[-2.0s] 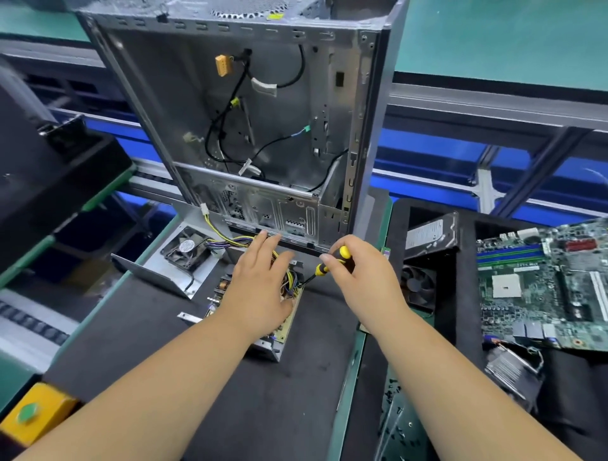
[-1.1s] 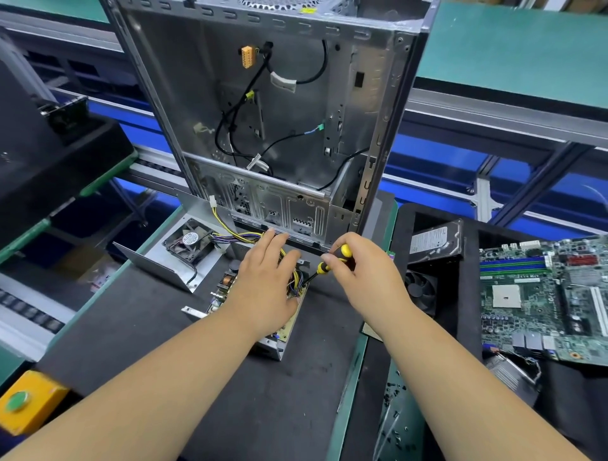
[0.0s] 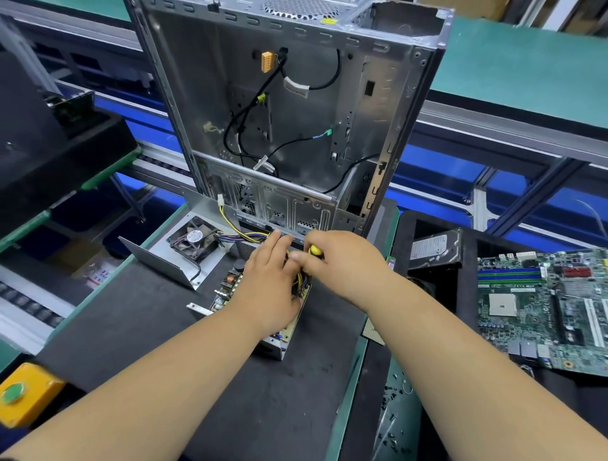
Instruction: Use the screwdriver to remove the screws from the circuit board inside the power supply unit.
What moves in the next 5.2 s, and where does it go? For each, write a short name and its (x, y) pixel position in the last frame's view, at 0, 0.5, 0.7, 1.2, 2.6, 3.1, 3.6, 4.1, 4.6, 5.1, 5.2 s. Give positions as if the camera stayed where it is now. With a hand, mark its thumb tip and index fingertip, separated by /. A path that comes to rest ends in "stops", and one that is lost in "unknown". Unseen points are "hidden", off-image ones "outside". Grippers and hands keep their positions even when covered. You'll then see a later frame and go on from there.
yellow and black screwdriver: (314, 251) (322, 260) (321, 259) (324, 257) (322, 267) stops
right hand: (292, 254)/(312, 257) (321, 254)/(322, 244) (304, 249)/(325, 248) (319, 256)/(320, 248) (316, 245)/(323, 246) (311, 245)/(327, 255) (316, 251)/(328, 257) (321, 256)/(324, 250) (324, 256)/(322, 247) (322, 253)/(323, 243) (325, 259)/(321, 250)

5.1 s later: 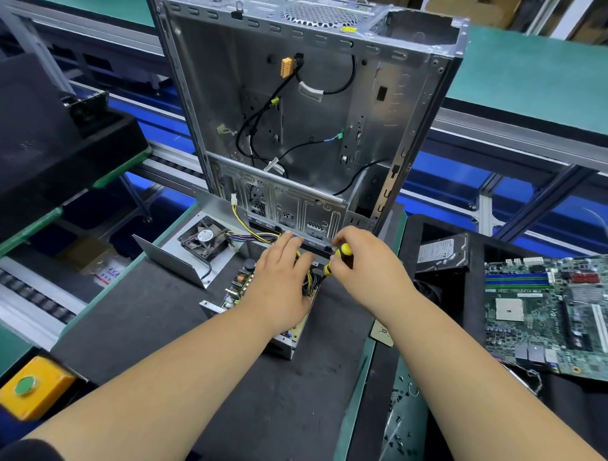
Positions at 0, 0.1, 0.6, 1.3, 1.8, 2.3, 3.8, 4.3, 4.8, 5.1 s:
yellow and black screwdriver: (332, 265) (332, 265) (333, 266) (336, 268) (340, 271) (339, 273) (437, 300) (495, 358) (503, 374) (440, 340)
left hand: (310, 292)/(312, 253) (310, 292)/(311, 254) (310, 293)/(310, 255) (309, 293)/(311, 254) (311, 293)/(311, 253) (311, 293)/(311, 254) (359, 306)/(362, 282) (401, 342)/(396, 357) (406, 381)/(420, 369) (293, 275)/(307, 255)
right hand: (332, 254)/(332, 244) (335, 260)/(331, 251) (332, 252)/(332, 242) (339, 261)/(337, 248) (344, 269)/(340, 251) (336, 263)/(341, 253) (467, 298)/(460, 294) (524, 362)/(522, 362) (534, 380)/(529, 378) (470, 344)/(466, 339)

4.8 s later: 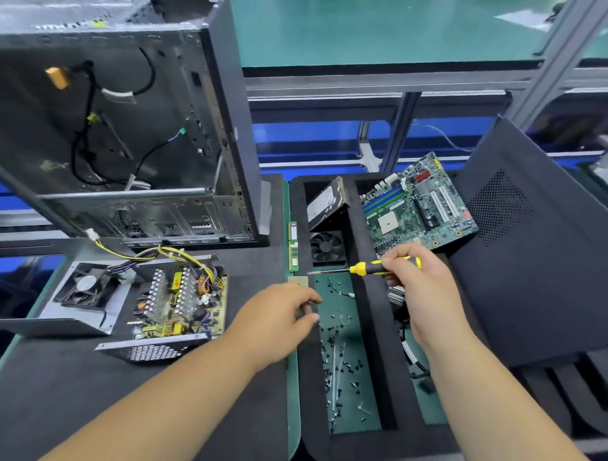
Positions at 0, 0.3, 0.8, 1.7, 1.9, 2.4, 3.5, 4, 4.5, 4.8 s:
yellow and black screwdriver: (368, 268) (311, 265) (221, 286) (239, 288) (244, 280) (256, 266) (255, 258) (248, 267) (247, 267) (250, 258)
open power supply unit with circuit board: (176, 307) (176, 312) (183, 306) (222, 306) (217, 310) (212, 303) (245, 314) stops
left hand: (315, 312)/(324, 298) (188, 276)/(194, 252) (172, 260)/(159, 253) (200, 286)/(183, 273) (212, 277)/(205, 232) (219, 257)/(240, 222) (257, 293)/(266, 268) stops
right hand: (386, 261)/(383, 262) (329, 256)/(327, 255) (236, 277)/(239, 279) (238, 282)/(241, 285) (239, 273)/(247, 276) (248, 261)/(254, 264) (237, 256)/(254, 258) (249, 253)/(254, 253) (246, 243)/(260, 245) (243, 259)/(251, 249)

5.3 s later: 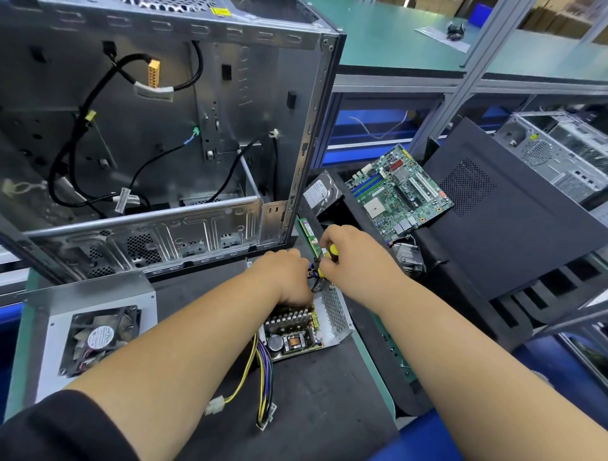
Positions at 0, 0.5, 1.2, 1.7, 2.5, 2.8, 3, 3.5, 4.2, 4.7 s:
right hand: (321, 256)/(323, 244) (320, 254)/(328, 246) (323, 254)/(329, 247) (315, 250)/(331, 253) (325, 258)/(330, 248) (320, 250)/(334, 251) (322, 260)/(325, 249) (321, 258)/(325, 247) (327, 261)/(329, 253) (326, 258)/(328, 245)

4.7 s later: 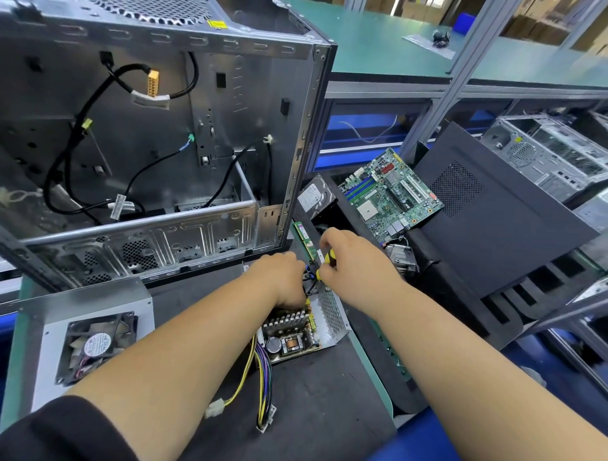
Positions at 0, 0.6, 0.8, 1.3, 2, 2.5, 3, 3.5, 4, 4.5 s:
yellow and black screwdriver: (326, 263) (327, 261) (327, 260) (325, 263) (325, 267) (344, 258) (383, 255) (393, 259) (396, 259) (436, 245)
open power supply unit with circuit board: (297, 320) (297, 320) (297, 320) (297, 320) (297, 320) (297, 320) (296, 313) (296, 311) (309, 310) (315, 310)
left hand: (301, 295)/(298, 274) (300, 293)/(298, 274) (301, 294)/(299, 271) (300, 293)/(298, 273) (304, 289)/(297, 276) (302, 277)/(309, 254) (312, 288)/(313, 282) (298, 285)/(299, 287) (297, 279)/(304, 290) (395, 270)/(386, 278)
right hand: (321, 259)/(324, 247) (322, 262)/(323, 248) (315, 258)/(324, 248) (324, 264)/(318, 246) (326, 269)/(316, 252) (351, 255)/(341, 241) (387, 252)/(382, 240) (396, 255)/(392, 245) (397, 255)/(394, 246) (440, 244)/(439, 231)

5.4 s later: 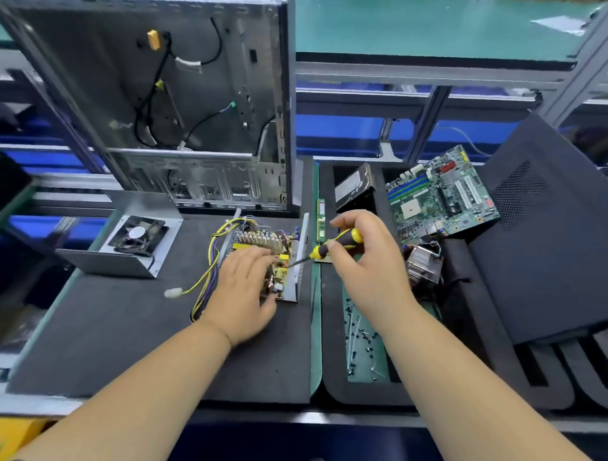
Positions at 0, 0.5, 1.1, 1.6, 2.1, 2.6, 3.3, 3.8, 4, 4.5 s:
yellow and black screwdriver: (325, 249) (288, 271) (281, 267) (279, 271) (282, 266) (273, 266) stops
left hand: (268, 298)/(273, 261) (279, 296)/(266, 248) stops
right hand: (331, 241)/(331, 228) (291, 264)/(284, 250) (282, 262)/(275, 248) (279, 265)/(274, 253) (278, 248)/(284, 249) (274, 262)/(267, 258) (269, 251)/(276, 247) (275, 260)/(270, 247) (259, 248)/(276, 253) (261, 246)/(278, 254)

